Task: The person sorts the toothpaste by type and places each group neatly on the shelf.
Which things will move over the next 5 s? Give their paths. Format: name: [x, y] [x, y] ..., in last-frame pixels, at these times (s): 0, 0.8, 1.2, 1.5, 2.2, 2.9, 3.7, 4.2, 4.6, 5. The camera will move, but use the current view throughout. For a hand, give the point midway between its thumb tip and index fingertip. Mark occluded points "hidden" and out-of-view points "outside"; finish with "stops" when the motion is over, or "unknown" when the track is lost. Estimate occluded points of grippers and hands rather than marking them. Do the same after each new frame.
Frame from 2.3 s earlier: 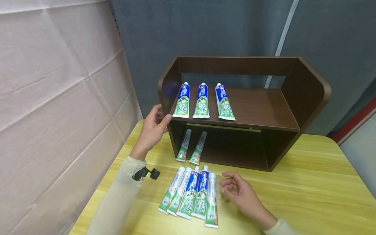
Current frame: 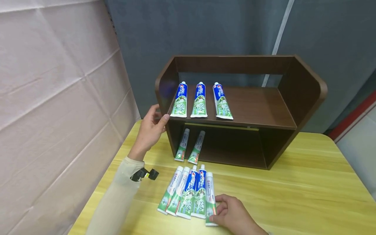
slim white and green toothpaste tube: [210, 199] [211, 189] [212, 183] [212, 176] [212, 162] [211, 154] [211, 149] stops
right hand: [212, 212] [215, 203] [216, 196] [216, 190] [214, 173] [213, 164] [215, 159] [216, 159] stops

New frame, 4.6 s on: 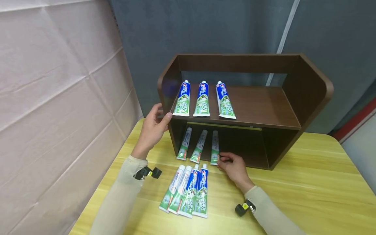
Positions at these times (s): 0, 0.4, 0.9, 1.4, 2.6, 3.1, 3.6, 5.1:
right hand: [219, 160] [221, 161] [218, 162] [214, 167] [204, 178] [203, 181] [202, 182] [207, 187]

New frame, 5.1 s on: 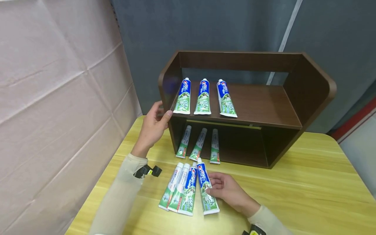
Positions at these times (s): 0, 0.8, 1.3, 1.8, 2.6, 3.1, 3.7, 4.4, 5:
blue and green Crest toothpaste tube: [206, 187] [212, 181] [220, 174] [229, 169] [248, 135] [252, 110] [250, 95] [246, 98] [246, 101]
right hand: [206, 185] [214, 178] [222, 166] [232, 161] [253, 126] [255, 102] [253, 86] [248, 92] [249, 98]

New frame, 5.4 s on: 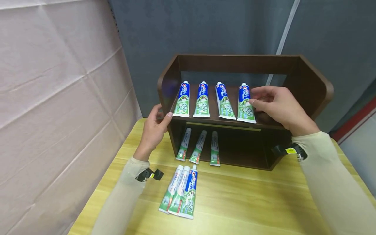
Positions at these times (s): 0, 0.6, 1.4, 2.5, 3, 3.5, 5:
right hand: [251, 97] [250, 101] [237, 129] [206, 164] [198, 176] [193, 183] [194, 181]

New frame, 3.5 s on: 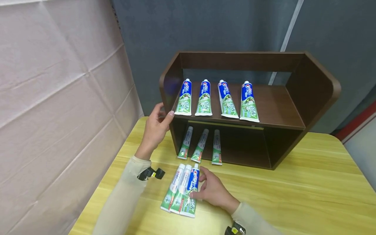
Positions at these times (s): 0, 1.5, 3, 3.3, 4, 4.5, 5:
blue and green Crest toothpaste tube: [192, 191] [196, 190] [219, 177] [228, 171] [258, 144] [273, 118] [277, 100]
right hand: [195, 182] [196, 180] [220, 165] [230, 158] [264, 127] [281, 101] [283, 84]

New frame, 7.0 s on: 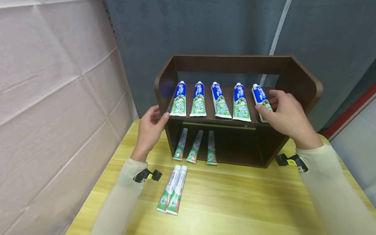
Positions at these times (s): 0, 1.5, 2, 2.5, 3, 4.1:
right hand: [265, 97] [237, 134] [216, 147] [202, 157] [192, 168] [180, 179]

